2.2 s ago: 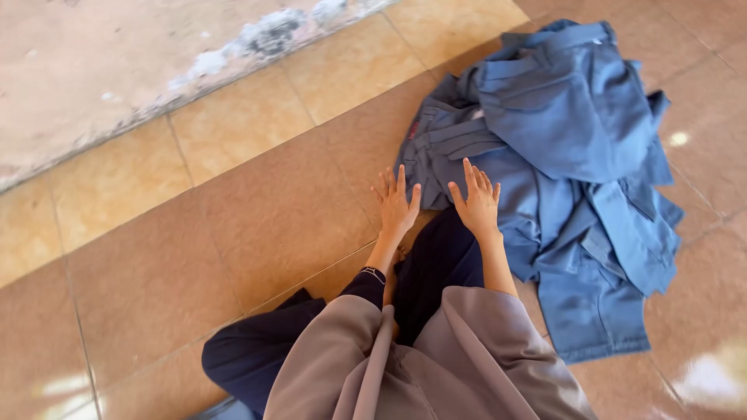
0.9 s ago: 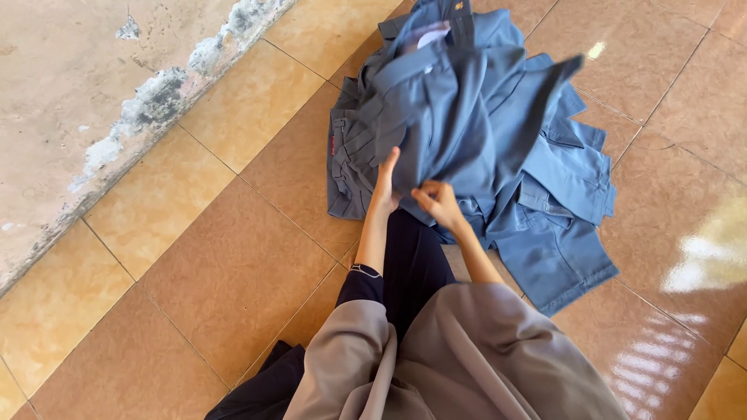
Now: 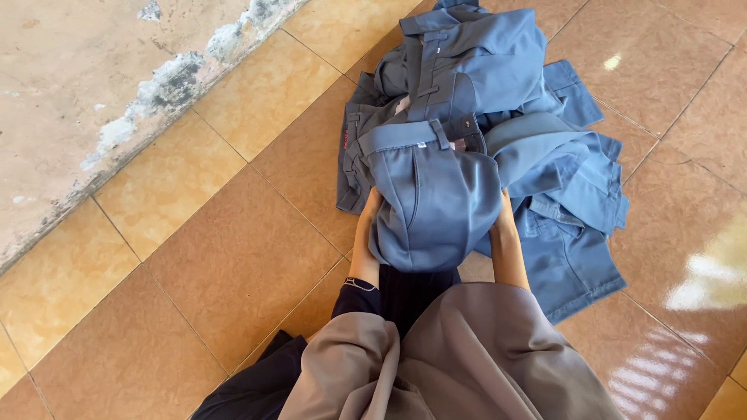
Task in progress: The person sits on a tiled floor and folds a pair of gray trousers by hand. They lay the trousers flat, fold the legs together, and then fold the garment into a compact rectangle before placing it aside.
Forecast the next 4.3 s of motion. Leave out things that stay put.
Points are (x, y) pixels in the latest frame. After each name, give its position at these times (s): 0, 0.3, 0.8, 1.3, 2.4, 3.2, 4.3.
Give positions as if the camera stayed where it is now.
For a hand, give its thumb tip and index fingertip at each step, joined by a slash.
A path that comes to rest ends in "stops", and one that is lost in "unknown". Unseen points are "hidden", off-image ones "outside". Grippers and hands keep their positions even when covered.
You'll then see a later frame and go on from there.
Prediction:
blue-gray trousers: (441, 187) (423, 189) (328, 213) (236, 274) (257, 270) (253, 282) (193, 333)
left hand: (407, 176)/(387, 168) (349, 195)/(332, 188) (280, 251)/(263, 252) (215, 303)/(205, 316) (259, 299)/(255, 296) (256, 326)/(264, 326) (135, 334)/(156, 321)
right hand: (492, 163)/(514, 171) (465, 167)/(488, 169) (356, 193)/(377, 179) (239, 250)/(251, 226) (279, 267)/(298, 241) (237, 273)/(255, 252) (178, 318)/(160, 321)

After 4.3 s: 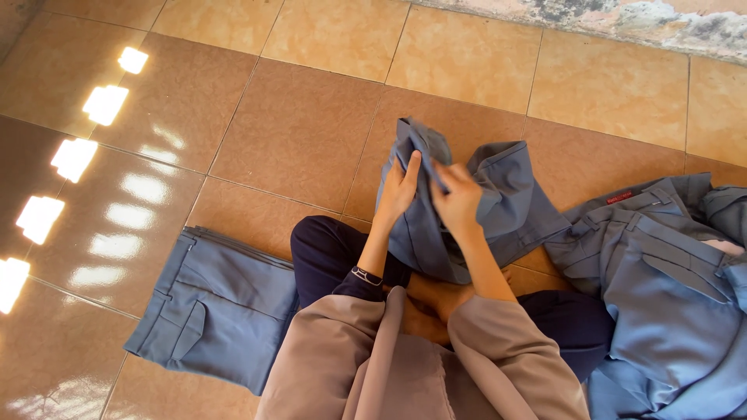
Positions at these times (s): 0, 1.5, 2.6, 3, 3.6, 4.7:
blue-gray trousers: (449, 204) (436, 192) (428, 197) (440, 189) (456, 185) (457, 187)
left hand: (416, 153)/(414, 155) (372, 157)/(348, 134) (363, 155)/(349, 141) (361, 152)/(348, 136) (361, 169)/(330, 171) (428, 224)/(417, 212)
right hand: (434, 176)/(430, 164) (476, 214)/(466, 194) (424, 255)/(437, 244) (512, 187)/(513, 190) (502, 233)/(503, 232) (478, 209)/(482, 209)

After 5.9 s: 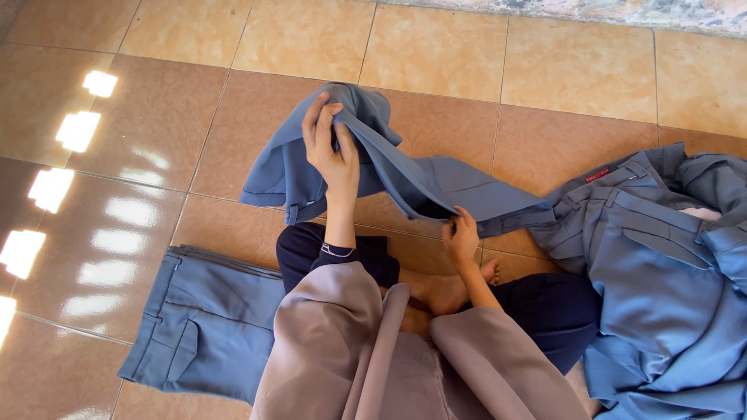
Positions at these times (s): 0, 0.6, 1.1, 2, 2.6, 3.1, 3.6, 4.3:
blue-gray trousers: (379, 157) (378, 173) (387, 185) (414, 122) (407, 179) (409, 176) (381, 166) (366, 164)
left hand: (331, 119)/(339, 107) (317, 113)/(321, 102) (275, 113)/(275, 111) (314, 92)/(292, 76) (305, 207)/(301, 201) (399, 235)/(388, 197) (348, 199)/(335, 180) (373, 213)/(381, 190)
right hand: (450, 222)/(450, 218) (504, 214)/(502, 210) (530, 232)/(531, 214) (661, 146)/(661, 138) (512, 230)/(514, 227) (509, 235)/(507, 229) (500, 229)/(500, 220) (493, 216)/(497, 219)

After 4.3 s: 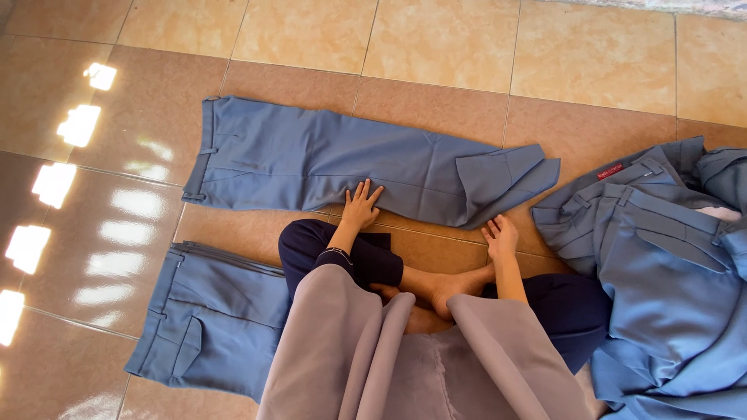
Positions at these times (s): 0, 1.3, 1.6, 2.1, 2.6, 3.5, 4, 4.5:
blue-gray trousers: (368, 160) (360, 160) (359, 159) (361, 158) (362, 159) (342, 156) stops
left hand: (375, 210)/(384, 186) (367, 202)/(369, 181) (367, 202)/(368, 181) (367, 201)/(368, 179) (371, 205)/(368, 178) (353, 200)/(345, 174) (367, 208)/(363, 196) (367, 209)/(363, 197)
right hand: (499, 213)/(502, 216) (436, 207)/(440, 196) (449, 210)/(470, 190) (497, 212)/(505, 216) (518, 203)/(535, 198) (504, 220)/(513, 213) (500, 214)/(515, 217) (519, 218)/(522, 219)

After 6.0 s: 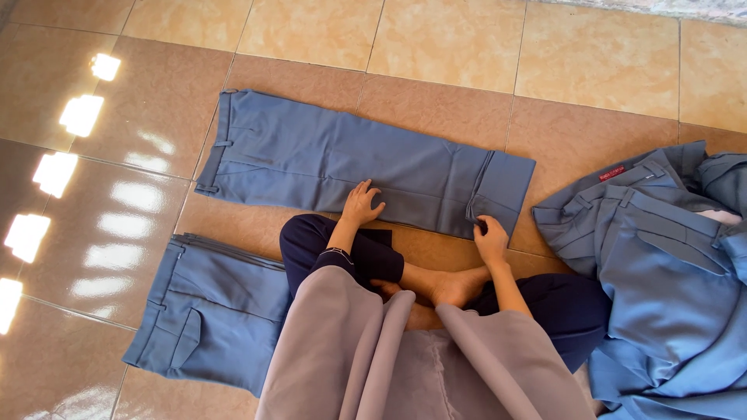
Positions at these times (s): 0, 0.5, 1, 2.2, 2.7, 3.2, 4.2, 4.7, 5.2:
blue-gray trousers: (364, 159) (353, 160) (341, 161) (370, 166) (452, 185) (432, 180) (409, 175) (385, 171) (381, 168)
left hand: (385, 205)/(380, 191) (439, 206)/(430, 204) (378, 186)/(374, 180) (366, 190)/(357, 178) (374, 192)/(357, 174) (375, 191)/(358, 173) (415, 187)/(409, 183) (322, 170)/(317, 167) (405, 239)/(392, 191)
right hand: (476, 224)/(477, 218) (437, 219)/(436, 215) (455, 222)/(471, 204) (494, 212)/(501, 207) (576, 216)/(586, 213) (498, 222)/(498, 204) (442, 222)/(453, 204) (430, 238)/(433, 204) (427, 225)/(425, 219)

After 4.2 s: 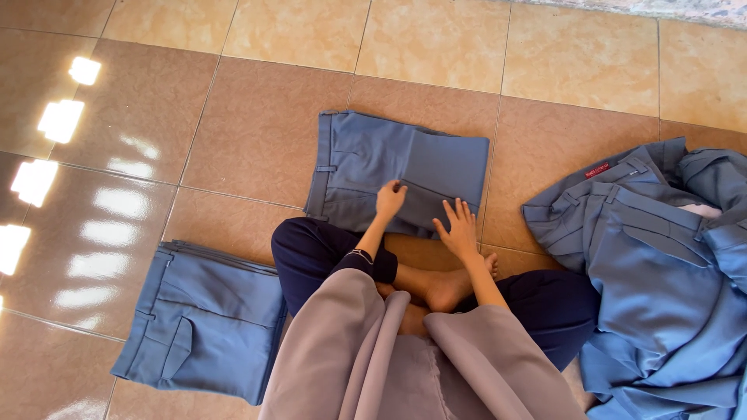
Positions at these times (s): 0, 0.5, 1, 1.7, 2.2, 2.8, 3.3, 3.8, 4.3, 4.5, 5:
blue-gray trousers: (399, 174) (375, 170) (371, 167) (424, 171) (426, 171) (424, 174) (426, 182) (425, 179) (426, 180) (433, 179) (487, 128)
left hand: (405, 185)/(399, 181) (312, 171)/(307, 168) (396, 238)/(382, 190) (382, 194)/(376, 190) (392, 211)/(376, 207) (388, 208)/(376, 207) (381, 201)/(375, 210) (380, 202)/(371, 211) (429, 238)/(405, 194) (433, 246)/(430, 203) (469, 215)/(469, 196)
right hand: (433, 220)/(444, 201) (422, 235)/(424, 202) (419, 223)/(416, 217) (452, 209)/(466, 199) (459, 217)/(470, 213) (455, 218)/(461, 216) (454, 217)/(467, 222) (461, 216)/(467, 221) (456, 210)/(476, 195) (471, 201)/(482, 179) (408, 184)/(414, 150)

